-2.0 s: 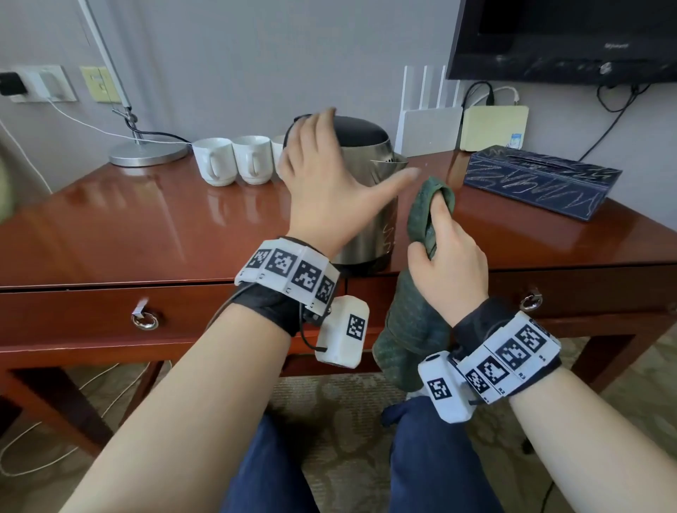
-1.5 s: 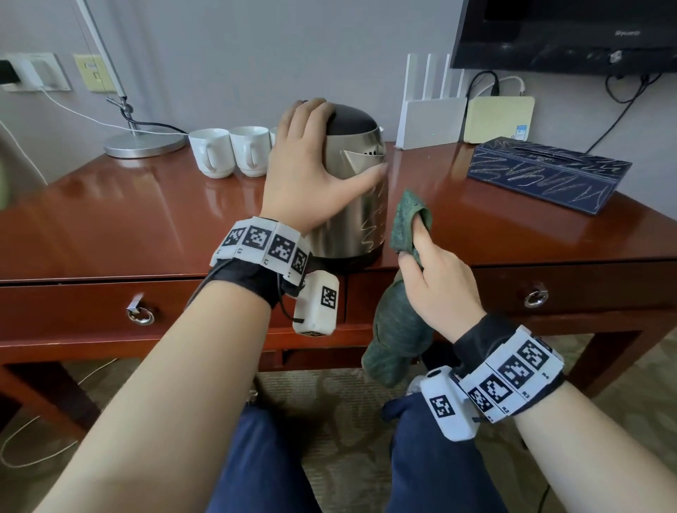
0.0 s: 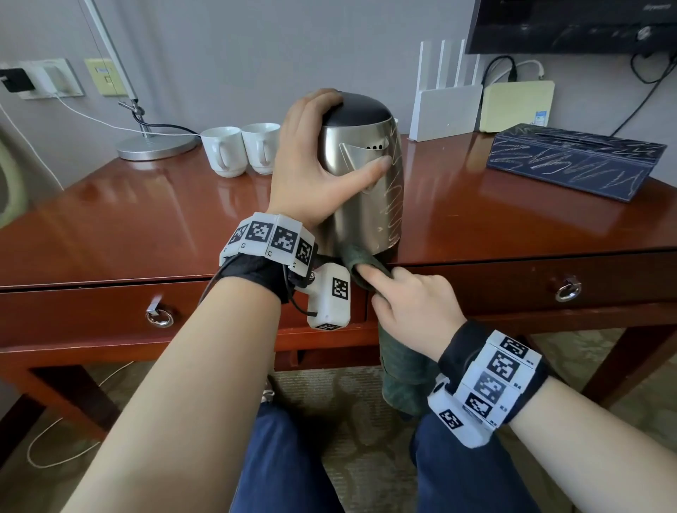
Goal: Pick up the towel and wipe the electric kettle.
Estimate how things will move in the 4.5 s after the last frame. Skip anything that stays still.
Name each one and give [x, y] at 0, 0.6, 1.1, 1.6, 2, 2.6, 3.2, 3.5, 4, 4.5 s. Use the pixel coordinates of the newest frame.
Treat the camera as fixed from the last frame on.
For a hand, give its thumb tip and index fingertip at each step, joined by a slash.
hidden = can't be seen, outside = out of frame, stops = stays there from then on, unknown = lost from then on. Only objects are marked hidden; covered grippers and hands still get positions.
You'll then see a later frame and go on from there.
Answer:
stainless steel electric kettle: [358, 180] [358, 181] [359, 181] [359, 179] [356, 181] [326, 182] stops
green towel: [400, 349] [402, 350] [409, 349] [391, 345] [414, 332] [392, 323] [383, 314] [405, 312] [408, 348] [379, 291]
left hand: [383, 158]/[344, 110] [381, 159]/[343, 111] [382, 159]/[344, 112] [381, 158]/[343, 110] [377, 159]/[342, 111] [320, 147]/[291, 109] [324, 137]/[293, 107] stops
right hand: [376, 292]/[354, 269] [390, 302]/[377, 275] [398, 298]/[382, 271] [380, 291]/[360, 269] [414, 274]/[394, 252] [396, 267]/[388, 229] [388, 233]/[372, 241] [402, 227]/[378, 236] [398, 227]/[382, 248] [393, 235]/[371, 222]

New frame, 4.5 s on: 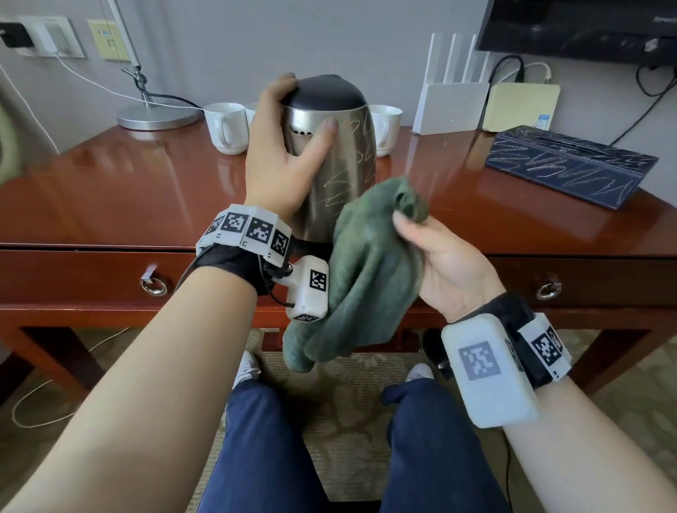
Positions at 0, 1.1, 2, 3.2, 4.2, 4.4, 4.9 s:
green towel: [368, 273] [375, 289] [338, 254] [360, 227] [348, 219] [366, 219] [364, 202]
left hand: [325, 119]/[297, 89] [325, 120]/[297, 89] [324, 121]/[297, 90] [320, 123]/[295, 93] [324, 121]/[307, 100] [325, 120]/[306, 98] [322, 119]/[304, 95]
right hand: [386, 221]/[366, 207] [415, 193]/[402, 168] [356, 284]/[329, 255] [375, 265]/[349, 231] [371, 258]/[339, 219] [380, 264]/[355, 223] [383, 254]/[356, 210]

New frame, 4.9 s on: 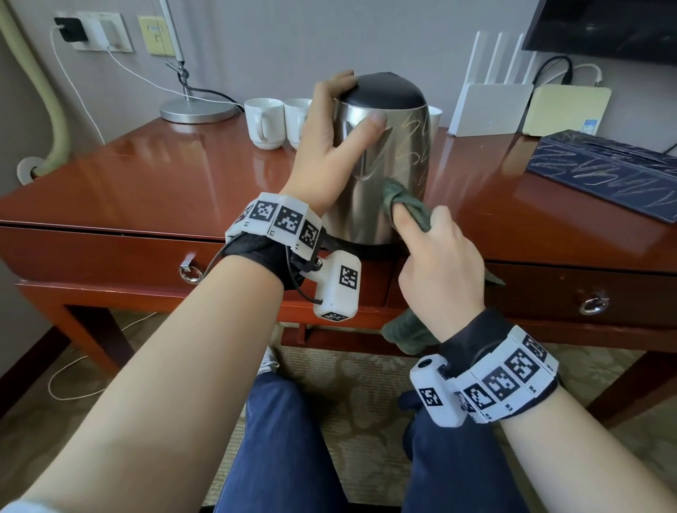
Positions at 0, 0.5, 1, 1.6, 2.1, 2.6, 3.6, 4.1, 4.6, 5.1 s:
green towel: [406, 202] [417, 185] [421, 186] [407, 191] [393, 173] [397, 161] [408, 180] [399, 139] [392, 154] [401, 184]
left hand: [374, 115]/[355, 91] [376, 117]/[357, 91] [376, 116]/[357, 89] [383, 119]/[359, 86] [368, 115]/[355, 83] [363, 119]/[352, 83] [365, 117]/[352, 84] [364, 117]/[354, 83] [366, 116]/[353, 83] [352, 123]/[343, 92]
right hand: [422, 256]/[398, 209] [426, 251]/[408, 198] [429, 249]/[412, 198] [417, 252]/[401, 204] [415, 232]/[388, 178] [410, 227]/[389, 171] [422, 247]/[401, 193] [411, 205]/[387, 142] [404, 223]/[378, 170] [412, 242]/[386, 201]

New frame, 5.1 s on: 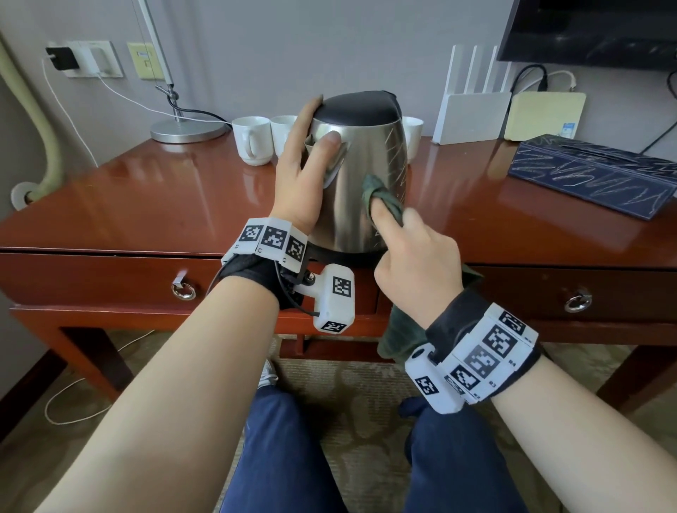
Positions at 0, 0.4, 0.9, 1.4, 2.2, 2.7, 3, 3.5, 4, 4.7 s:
stainless steel electric kettle: [357, 177] [358, 174] [361, 174] [362, 173] [368, 169] stops
green towel: [381, 195] [368, 252] [391, 188] [352, 231] [373, 248] [378, 249] [388, 223] [392, 229] [367, 246] [400, 227]
left hand: [331, 140]/[321, 111] [339, 137]/[309, 116] [337, 143]/[323, 135] [332, 145]/[326, 138] [329, 152]/[331, 156] [326, 151]/[332, 158] [323, 152]/[334, 158] [325, 153]/[334, 158] [325, 149]/[338, 161] [352, 113]/[354, 128]
right hand: [394, 250]/[368, 212] [396, 298]/[363, 261] [394, 236]/[381, 194] [380, 275]/[344, 244] [368, 272]/[366, 253] [391, 281]/[373, 257] [398, 254]/[383, 229] [409, 270]/[388, 236] [385, 282]/[364, 252] [405, 269]/[391, 239]

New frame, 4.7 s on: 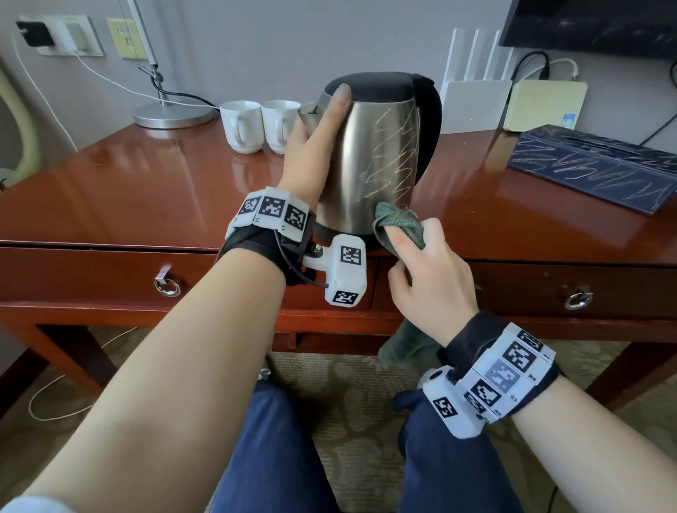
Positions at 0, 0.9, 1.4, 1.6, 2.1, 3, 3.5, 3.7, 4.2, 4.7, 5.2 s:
stainless steel electric kettle: [369, 158] [382, 171] stops
green towel: [398, 221] [387, 240] [401, 223] [385, 228] [395, 223] [378, 211] [383, 190] [408, 295] [410, 292] [409, 316] [406, 333]
left hand: [349, 96]/[350, 112] [336, 103]/[345, 117] [338, 102]/[346, 115] [338, 101]/[346, 116] [337, 104]/[345, 116] [342, 98]/[349, 113] [343, 99]/[347, 117] [335, 103]/[347, 115] [334, 106]/[344, 115] stops
right hand: [403, 266]/[389, 233] [395, 290]/[377, 244] [408, 276]/[391, 235] [403, 276]/[377, 237] [411, 274]/[390, 232] [402, 263]/[370, 221] [403, 252]/[376, 200] [419, 220]/[398, 162] [425, 206]/[402, 139] [419, 238]/[392, 192] [408, 259]/[372, 226]

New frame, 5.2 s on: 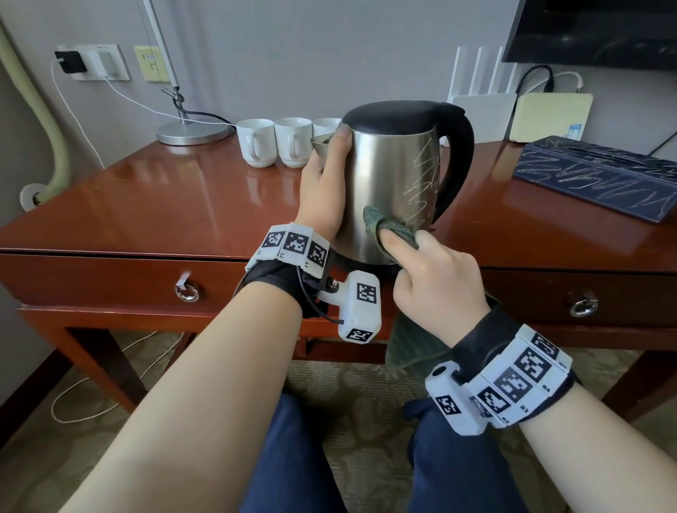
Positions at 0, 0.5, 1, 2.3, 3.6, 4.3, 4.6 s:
green towel: [410, 336] [419, 359] [414, 355] [446, 351] [442, 349] [404, 348] [397, 346]
left hand: [342, 131]/[358, 141] [344, 123]/[368, 137] [343, 123]/[370, 137] [340, 126]/[370, 142] stops
right hand: [411, 266]/[378, 235] [413, 304]/[384, 280] [419, 299]/[393, 273] [447, 293]/[421, 270] [445, 286]/[431, 251] [407, 287]/[415, 256] [396, 312]/[404, 283]

